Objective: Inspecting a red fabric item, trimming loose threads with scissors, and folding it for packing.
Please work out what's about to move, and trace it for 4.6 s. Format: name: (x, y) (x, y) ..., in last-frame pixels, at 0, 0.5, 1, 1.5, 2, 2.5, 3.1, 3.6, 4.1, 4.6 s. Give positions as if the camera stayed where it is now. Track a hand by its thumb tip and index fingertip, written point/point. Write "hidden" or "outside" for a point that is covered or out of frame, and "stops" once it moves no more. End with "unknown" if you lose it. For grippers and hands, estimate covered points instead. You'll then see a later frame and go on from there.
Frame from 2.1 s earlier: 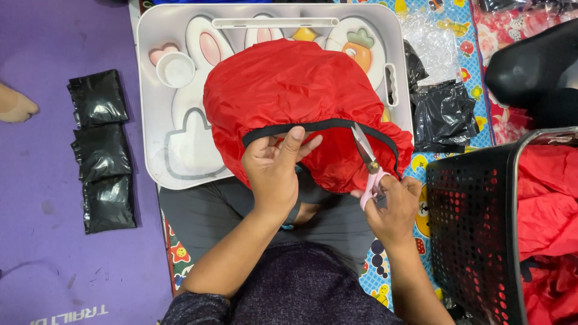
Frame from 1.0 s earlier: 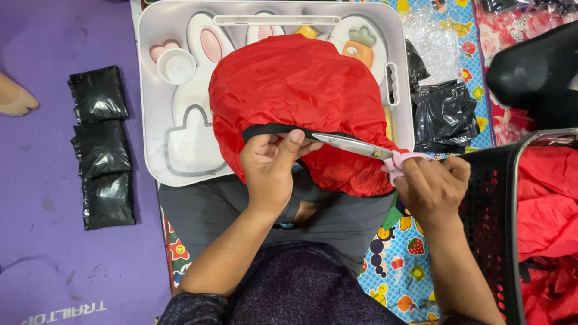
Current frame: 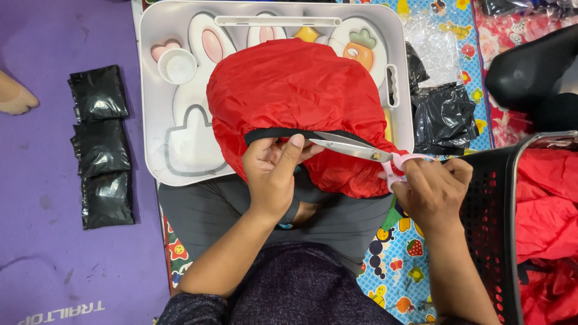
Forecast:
pink-handled scissors: (377, 156) (389, 155) (372, 160) (372, 161) (373, 158) (361, 168) (367, 166) stops
left hand: (298, 142)/(300, 131) (299, 138)/(294, 115) (299, 138)/(293, 114) (301, 139)/(295, 115) (301, 136)/(294, 114) (301, 133)/(296, 118) (314, 136)/(291, 115) (305, 130)/(290, 108) (312, 136)/(297, 112) (315, 132)/(299, 111)
right hand: (406, 168)/(406, 166) (401, 165)/(404, 164) (389, 176)/(389, 174) (392, 174)/(392, 172) (391, 173)/(388, 170) (373, 190)/(372, 182) (379, 187)/(377, 179) (381, 185)/(379, 178) (385, 182)/(386, 176) (385, 181)/(382, 177)

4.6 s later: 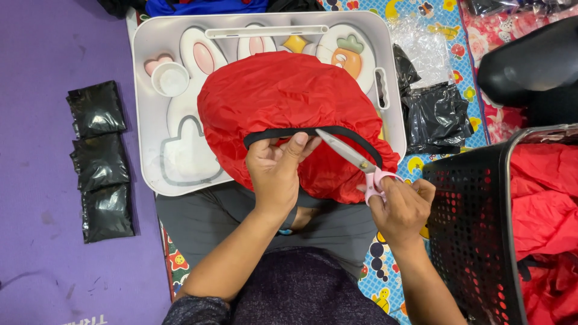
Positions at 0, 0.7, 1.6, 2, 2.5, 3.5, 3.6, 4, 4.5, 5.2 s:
red fabric cover with black elastic trim: (291, 112) (288, 112) (290, 114) (299, 104) (259, 92) (291, 104) (291, 104) (286, 105) stops
pink-handled scissors: (366, 166) (395, 221) (382, 218) stops
left hand: (307, 137)/(291, 116) (310, 129)/(279, 105) (294, 130)/(270, 111) (284, 136)/(285, 129) (240, 123)/(248, 122) (252, 132)/(260, 122) (253, 132)/(261, 123) (300, 143)/(264, 113) (302, 146)/(266, 114) (295, 157)/(262, 113)
right hand: (382, 182)/(378, 178) (384, 231)/(395, 234) (410, 200)/(408, 204) (348, 126)/(339, 140) (388, 116)/(377, 130) (340, 126)/(351, 143) (337, 127)/(348, 144) (315, 134)/(327, 143) (324, 131)/(334, 143) (323, 133)/(332, 144)

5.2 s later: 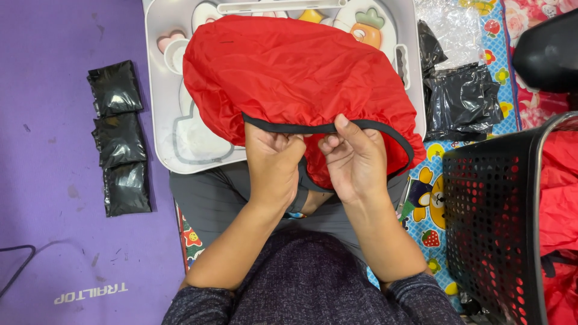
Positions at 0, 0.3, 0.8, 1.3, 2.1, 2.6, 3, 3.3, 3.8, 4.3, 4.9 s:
red fabric cover with black elastic trim: (301, 88) (299, 90) (285, 93) (276, 94) (276, 96) (347, 52) (352, 36) (271, 53) (313, 79) (305, 93) (305, 98)
left hand: (309, 141)/(276, 95) (313, 140)/(274, 98) (303, 132)/(259, 97) (313, 137)/(274, 102) (307, 137)/(277, 110) outside (269, 91)/(295, 69) (232, 75)/(237, 69) (223, 100)/(220, 96) (225, 115)/(223, 102) (275, 124)/(262, 110)
right hand: (340, 116)/(348, 129) (341, 117)/(348, 131) (328, 145)/(333, 137) (325, 120)/(321, 124) (320, 144)/(304, 143) outside (344, 47)/(339, 42) (338, 62)/(343, 60) (354, 81)/(361, 83) (322, 109)/(313, 117) (325, 118)/(322, 128)

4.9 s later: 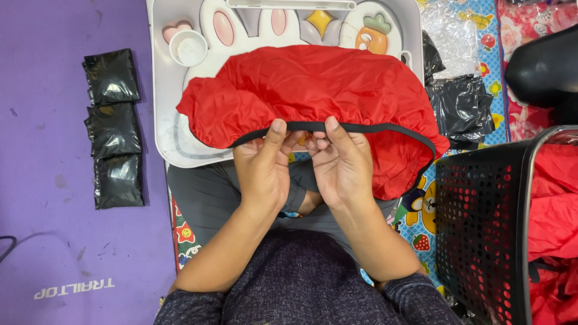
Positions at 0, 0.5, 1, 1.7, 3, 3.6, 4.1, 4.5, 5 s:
red fabric cover with black elastic trim: (314, 97) (306, 105) (305, 105) (300, 109) (318, 102) (325, 104) (174, 112) (275, 91) (304, 105)
left hand: (283, 122)/(270, 106) (294, 129)/(278, 111) (303, 135)/(292, 124) (291, 138)/(285, 125) (241, 122)/(265, 118) (222, 122)/(243, 120) (63, 162)/(91, 156) (283, 123)/(292, 123) (264, 121)/(270, 119)
right hand: (332, 118)/(329, 129) (322, 146)/(325, 138) (315, 124)/(313, 129) (302, 135)/(305, 127) (379, 110)/(376, 124) (363, 111)/(363, 125) (332, 155)/(330, 136) (332, 133)/(321, 118) (391, 127)/(393, 139)

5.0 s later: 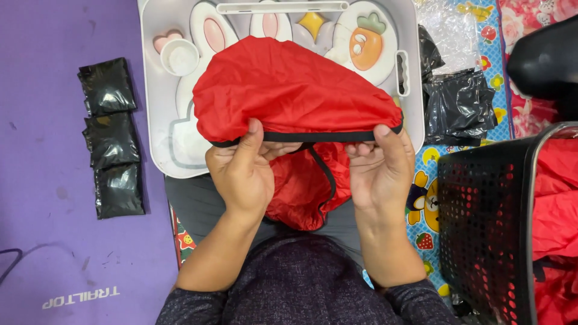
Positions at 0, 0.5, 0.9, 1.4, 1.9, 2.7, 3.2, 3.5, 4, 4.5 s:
red fabric cover with black elastic trim: (294, 107) (299, 107) (298, 109) (303, 109) (306, 110) (296, 111) (298, 108) (292, 107) stops
left hand: (254, 124)/(260, 122) (265, 130)/(271, 125) (278, 132)/(289, 132) (276, 137)/(289, 128) (285, 131)/(306, 131) (316, 150)/(296, 117) (317, 149)/(274, 111) (312, 146)/(268, 107) (305, 144)/(266, 106) (305, 144)/(265, 105)
right hand: (382, 125)/(385, 137) (390, 126)/(390, 139) (384, 139)/(369, 106) (357, 135)/(354, 129) (347, 133)/(348, 131) (333, 144)/(334, 142) (327, 131)/(326, 141) (327, 136)/(324, 140) (321, 138)/(321, 140) (320, 139)/(320, 139)

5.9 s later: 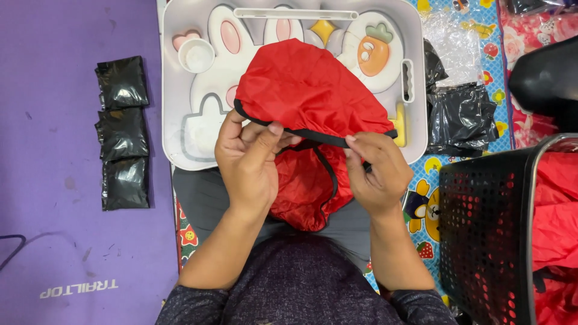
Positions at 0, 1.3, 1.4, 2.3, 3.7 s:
red fabric cover with black elastic trim: (309, 113) (289, 110) (292, 113) (286, 114) (294, 117)
left hand: (275, 126)/(258, 104) (300, 124)/(271, 94) (304, 132)/(275, 101) (277, 135)/(251, 111) (273, 130)/(279, 145)
right hand: (347, 143)/(347, 139) (367, 169)/(323, 143) (373, 142)/(349, 145) (391, 146)/(383, 163) (400, 139)/(390, 147)

